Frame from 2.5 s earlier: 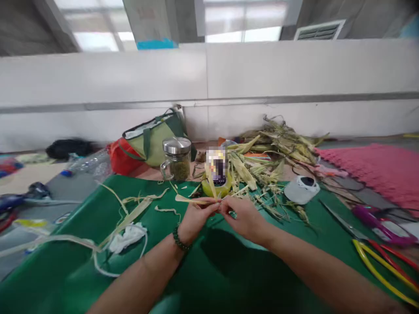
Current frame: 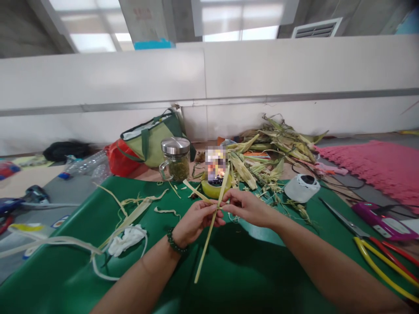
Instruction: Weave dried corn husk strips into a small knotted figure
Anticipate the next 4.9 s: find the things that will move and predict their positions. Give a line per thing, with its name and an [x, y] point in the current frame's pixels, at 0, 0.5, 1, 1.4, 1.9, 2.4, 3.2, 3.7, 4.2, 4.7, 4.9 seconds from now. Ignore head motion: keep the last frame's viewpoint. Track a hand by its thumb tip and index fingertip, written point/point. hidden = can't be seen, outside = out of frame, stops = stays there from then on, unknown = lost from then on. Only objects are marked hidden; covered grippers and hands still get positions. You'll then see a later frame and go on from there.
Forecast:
knotted pale corn husk strips: [217, 206] [219, 205] [216, 203] [216, 203] [222, 221] [218, 207] [215, 202] [215, 203] [215, 207] [219, 209] [219, 209]
left hand: [223, 204]/[224, 206] [225, 203]/[227, 205] [222, 202]/[223, 201] [220, 200]/[222, 203] [237, 218]/[234, 229] [224, 199]/[230, 208] [221, 203]/[223, 191] [226, 208]/[227, 196] [221, 197]/[226, 210] [224, 204]/[230, 206] [224, 205]/[230, 205]
right hand: [222, 205]/[224, 207] [227, 206]/[229, 202] [227, 203]/[228, 203] [227, 203]/[227, 205] [218, 212]/[217, 217] [225, 214]/[220, 217] [222, 207]/[218, 206] [219, 205]/[222, 204] [216, 207]/[223, 206] [220, 207]/[225, 207] [220, 208]/[224, 208]

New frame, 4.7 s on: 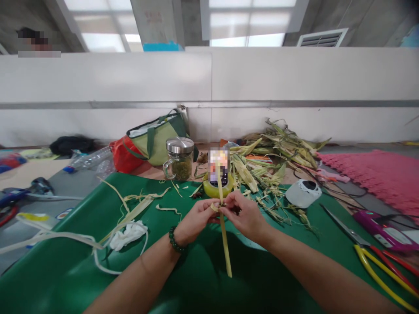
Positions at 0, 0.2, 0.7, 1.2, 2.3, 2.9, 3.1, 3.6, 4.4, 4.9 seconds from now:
knotted pale corn husk strips: [221, 208] [221, 209] [222, 208] [218, 205] [221, 209] [217, 204] [217, 203] [220, 205] [221, 212] [215, 215]
left hand: [227, 204]/[232, 207] [227, 204]/[232, 206] [230, 210]/[234, 206] [226, 205]/[228, 205] [226, 208]/[228, 211] [225, 207]/[222, 209] [225, 205]/[222, 210] [228, 208]/[225, 210] [230, 219]/[225, 223] [231, 220]/[221, 227]
right hand: [222, 207]/[227, 207] [222, 208]/[226, 208] [225, 207]/[227, 207] [223, 208]/[227, 213] [221, 204]/[229, 212] [219, 214]/[228, 206] [219, 213]/[230, 209] [227, 195]/[236, 208] [224, 201]/[228, 209] [225, 214]/[215, 207]

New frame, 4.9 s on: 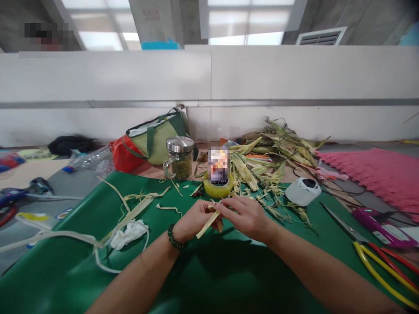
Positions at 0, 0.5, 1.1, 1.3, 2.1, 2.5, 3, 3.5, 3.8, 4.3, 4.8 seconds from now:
knotted pale corn husk strips: [215, 214] [216, 214] [218, 214] [219, 214] [221, 207] [221, 203] [221, 202] [223, 204] [220, 207] [231, 231] [227, 219]
left hand: [232, 218]/[222, 225] [232, 217]/[223, 223] [229, 215]/[229, 218] [229, 211]/[230, 216] [228, 208]/[226, 212] [226, 205]/[224, 210] [226, 204]/[224, 201] [228, 211]/[226, 204] [225, 218]/[231, 225] [224, 239]/[227, 243] [237, 230]/[232, 215]
right hand: [226, 213]/[216, 206] [224, 213]/[214, 207] [222, 209]/[217, 208] [222, 208]/[217, 209] [232, 222]/[222, 223] [226, 205]/[230, 215] [229, 207]/[237, 219] [227, 206]/[231, 215] [224, 205]/[221, 198] [224, 207]/[230, 210] [228, 196]/[229, 200]

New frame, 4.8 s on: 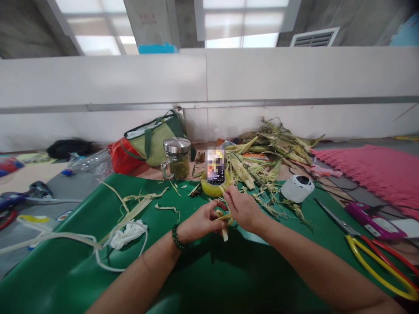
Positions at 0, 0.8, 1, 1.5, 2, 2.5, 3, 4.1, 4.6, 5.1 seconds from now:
knotted pale corn husk strips: [223, 216] [222, 212] [219, 208] [219, 209] [219, 205] [219, 206] [218, 204] [220, 210] [215, 216] [218, 199]
left hand: [232, 227]/[228, 212] [229, 210]/[227, 219] [229, 213]/[224, 220] [229, 218]/[226, 218] [228, 215]/[225, 212] [227, 215]/[226, 212] [227, 212]/[226, 208] [226, 220]/[226, 214] [225, 223]/[225, 226] [219, 209]/[223, 206]
right hand: [224, 194]/[225, 198] [221, 198]/[218, 191] [220, 208]/[221, 208] [222, 207]/[221, 210] [223, 203]/[222, 206] [222, 205]/[228, 210] [224, 202]/[228, 207] [219, 203]/[224, 209] [212, 213]/[207, 215] [224, 193]/[226, 195]

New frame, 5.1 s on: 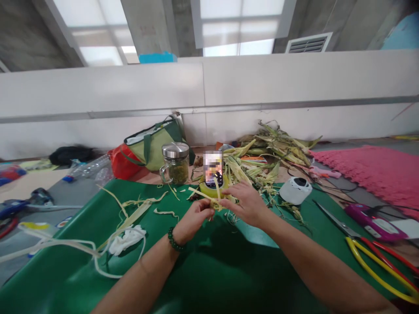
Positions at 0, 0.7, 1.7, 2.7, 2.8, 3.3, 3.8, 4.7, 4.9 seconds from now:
knotted pale corn husk strips: [216, 202] [212, 202] [217, 220] [212, 209] [212, 209] [219, 220] [218, 212] [210, 211] [211, 211]
left hand: [217, 212]/[221, 209] [204, 190]/[204, 199] [222, 221]/[227, 228] [221, 203]/[217, 212] [220, 204]/[216, 214] [224, 223]/[231, 229] [228, 213]/[225, 220] [221, 208]/[215, 217] [219, 204]/[216, 215]
right hand: [221, 196]/[224, 198] [223, 192]/[225, 198] [222, 205]/[220, 210] [225, 195]/[224, 195] [228, 193]/[225, 192] [213, 212]/[220, 218] [216, 200]/[221, 205] [222, 202]/[217, 197] [223, 199]/[219, 194]

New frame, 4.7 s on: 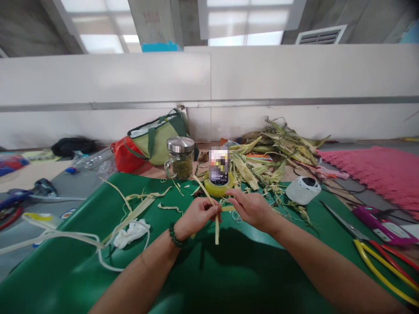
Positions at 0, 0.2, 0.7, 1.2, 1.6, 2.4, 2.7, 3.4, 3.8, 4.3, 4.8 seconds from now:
knotted pale corn husk strips: [217, 208] [217, 208] [220, 213] [217, 199] [218, 197] [212, 194] [211, 193] [213, 193] [218, 197] [216, 199] [221, 202]
left hand: [229, 206]/[222, 215] [227, 201]/[223, 212] [226, 215]/[225, 225] [224, 194]/[226, 202] [225, 196]/[223, 197] [219, 191]/[217, 193] [216, 189]/[217, 190] [219, 191]/[219, 187] [224, 198]/[225, 191] [219, 203]/[217, 182] [221, 210]/[213, 181]
right hand: [229, 199]/[224, 194] [230, 196]/[225, 191] [223, 203]/[225, 206] [259, 179]/[250, 190] [218, 209]/[227, 224] [212, 219]/[221, 224] [219, 212]/[230, 217] [213, 210]/[218, 212] [215, 207]/[226, 215] [223, 206]/[222, 197] [233, 201]/[231, 206]

